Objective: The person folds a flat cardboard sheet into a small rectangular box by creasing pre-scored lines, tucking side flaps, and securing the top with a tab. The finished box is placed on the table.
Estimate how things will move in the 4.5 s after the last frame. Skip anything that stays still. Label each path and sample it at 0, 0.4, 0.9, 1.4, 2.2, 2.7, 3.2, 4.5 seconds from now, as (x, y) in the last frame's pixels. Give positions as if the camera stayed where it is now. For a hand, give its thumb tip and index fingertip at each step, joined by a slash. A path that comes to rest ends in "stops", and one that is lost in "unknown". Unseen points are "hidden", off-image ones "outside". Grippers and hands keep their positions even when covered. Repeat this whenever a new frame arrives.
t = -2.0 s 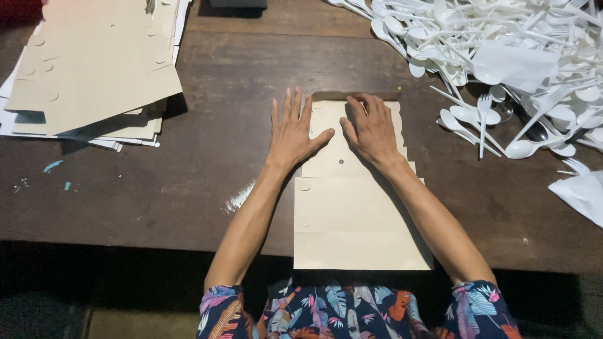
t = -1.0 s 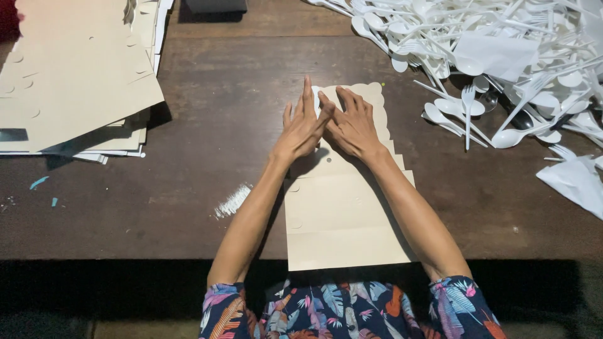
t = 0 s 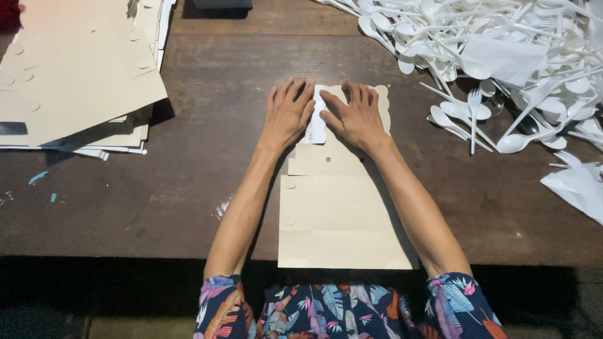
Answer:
beige die-cut cardboard box blank: (346, 176) (347, 177) (346, 176) (346, 176) (347, 175) (346, 171) (346, 163) (346, 164)
left hand: (313, 103)/(314, 83) (320, 107)/(320, 83) (314, 92)/(312, 73) (320, 123)/(316, 89) (322, 108)/(309, 76) (306, 170)/(281, 141) (321, 212)/(282, 168) (296, 144)/(312, 149)
right hand: (321, 113)/(322, 95) (324, 113)/(321, 90) (323, 113)/(321, 90) (323, 112)/(322, 89) (319, 112)/(323, 90) (316, 110)/(319, 90) (315, 157)/(316, 135) (315, 152)/(312, 134)

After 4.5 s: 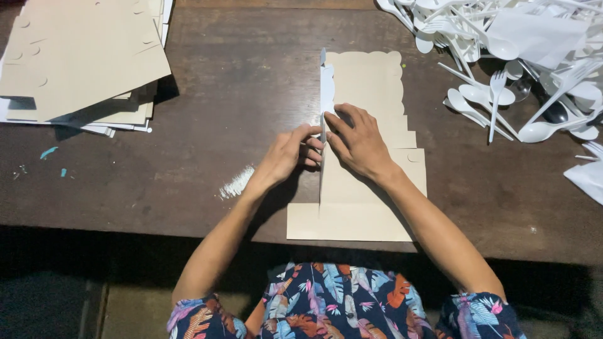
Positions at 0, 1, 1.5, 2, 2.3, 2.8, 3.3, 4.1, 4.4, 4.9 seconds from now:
beige die-cut cardboard box blank: (360, 147) (360, 143) (362, 143) (362, 143) (363, 143) (363, 142) (362, 144) (362, 142) (362, 138) (361, 131)
left hand: (308, 124)/(324, 131) (325, 111)/(314, 99) (333, 151)/(322, 109) (331, 121)/(308, 78) (336, 125)/(311, 81) (328, 205)/(312, 117) (335, 123)/(311, 77) (307, 238)/(301, 189) (310, 231)/(310, 185) (332, 211)/(342, 195)
right hand: (328, 134)/(325, 115) (335, 157)/(336, 126) (336, 157)/(338, 125) (336, 158)/(337, 126) (337, 159)/(338, 126) (338, 158)/(339, 126) (341, 158)/(340, 126) (340, 152)/(335, 122) (354, 186)/(344, 174) (348, 193)/(342, 174)

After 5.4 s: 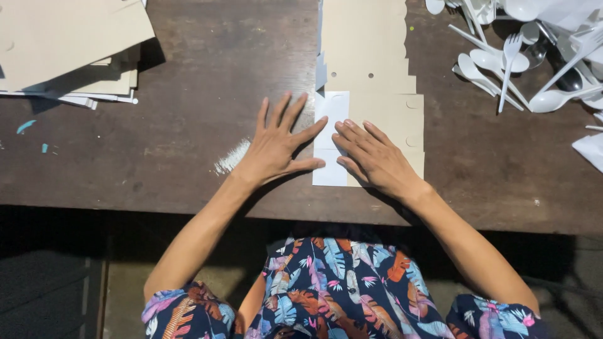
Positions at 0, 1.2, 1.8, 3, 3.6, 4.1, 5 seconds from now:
beige die-cut cardboard box blank: (359, 91) (362, 86) (362, 86) (364, 112) (360, 133) (357, 136) (361, 129)
left hand: (326, 165)/(327, 122) (330, 167)/(330, 113) (324, 140)/(327, 112) (350, 160)/(310, 108) (377, 41)/(404, 34) (383, 33)/(388, 29) (379, 73)/(378, 33)
right hand: (338, 160)/(330, 135) (339, 153)/(332, 127) (338, 152)/(332, 126) (402, 100)/(427, 103) (378, 80)/(404, 72) (384, 83)/(389, 75) (378, 30)/(370, 9)

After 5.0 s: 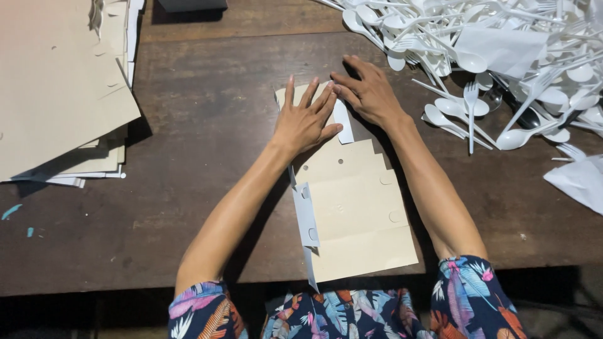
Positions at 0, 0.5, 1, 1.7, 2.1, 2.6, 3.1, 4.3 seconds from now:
beige die-cut cardboard box blank: (334, 180) (333, 179) (333, 179) (336, 175) (341, 176) (338, 170) (335, 168) (317, 163)
left hand: (343, 128)/(338, 92) (344, 130)/(340, 89) (345, 136)/(339, 91) (350, 133)/(345, 86) (353, 191)/(363, 118) (355, 210)/(365, 124) (349, 177)/(394, 145) (337, 191)/(338, 149)
right hand: (336, 91)/(327, 73) (353, 137)/(344, 109) (344, 85)/(347, 65) (366, 176)/(373, 144) (370, 185)/(398, 151) (377, 155)/(393, 160) (398, 157)/(400, 162) (345, 191)/(336, 170)

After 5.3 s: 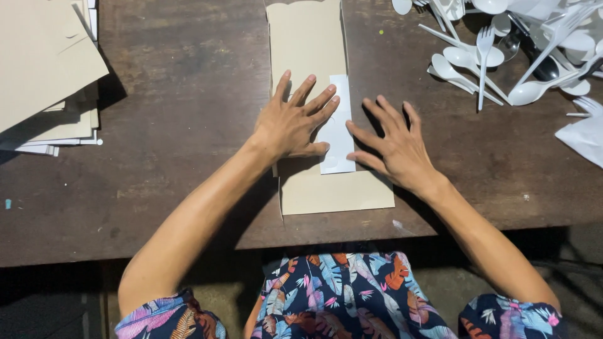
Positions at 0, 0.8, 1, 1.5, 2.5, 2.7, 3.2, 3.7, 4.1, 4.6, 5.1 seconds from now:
left hand: (327, 146)/(337, 103) (333, 153)/(338, 101) (333, 152)/(339, 100) (339, 183)/(351, 101) (353, 194)/(351, 103) stops
right hand: (350, 157)/(345, 127) (345, 133)/(344, 100) (352, 170)/(350, 132) (358, 196)/(378, 166) (356, 131)/(360, 89) (359, 175)/(364, 125) (364, 159)/(373, 105) (359, 175)/(366, 120) (364, 202)/(371, 130) (354, 163)/(365, 102) (364, 222)/(364, 147)

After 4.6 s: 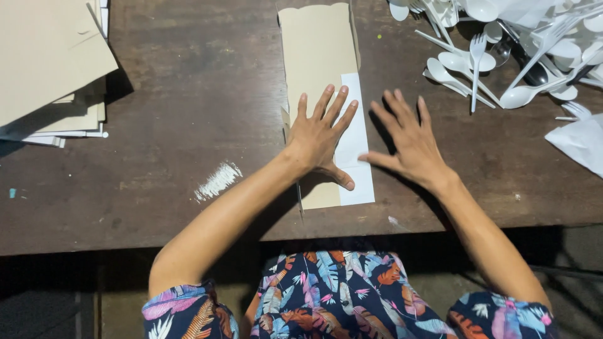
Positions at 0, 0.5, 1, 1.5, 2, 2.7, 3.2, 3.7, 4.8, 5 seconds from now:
left hand: (357, 193)/(356, 104) (358, 194)/(357, 105) (330, 166)/(332, 129) (304, 215)/(315, 162) (374, 213)/(354, 207) (378, 141)/(372, 142) (380, 143)/(381, 148) (381, 148)/(383, 142) (368, 147)/(368, 127) (333, 124)/(334, 115)
right hand: (358, 162)/(370, 103) (367, 220)/(368, 146) (339, 154)/(355, 113) (387, 143)/(392, 118) (384, 148)/(391, 122) (383, 147)/(390, 126) (385, 144)/(397, 128) (389, 142)/(395, 136) (385, 135)/(386, 133) (373, 143)/(391, 134)

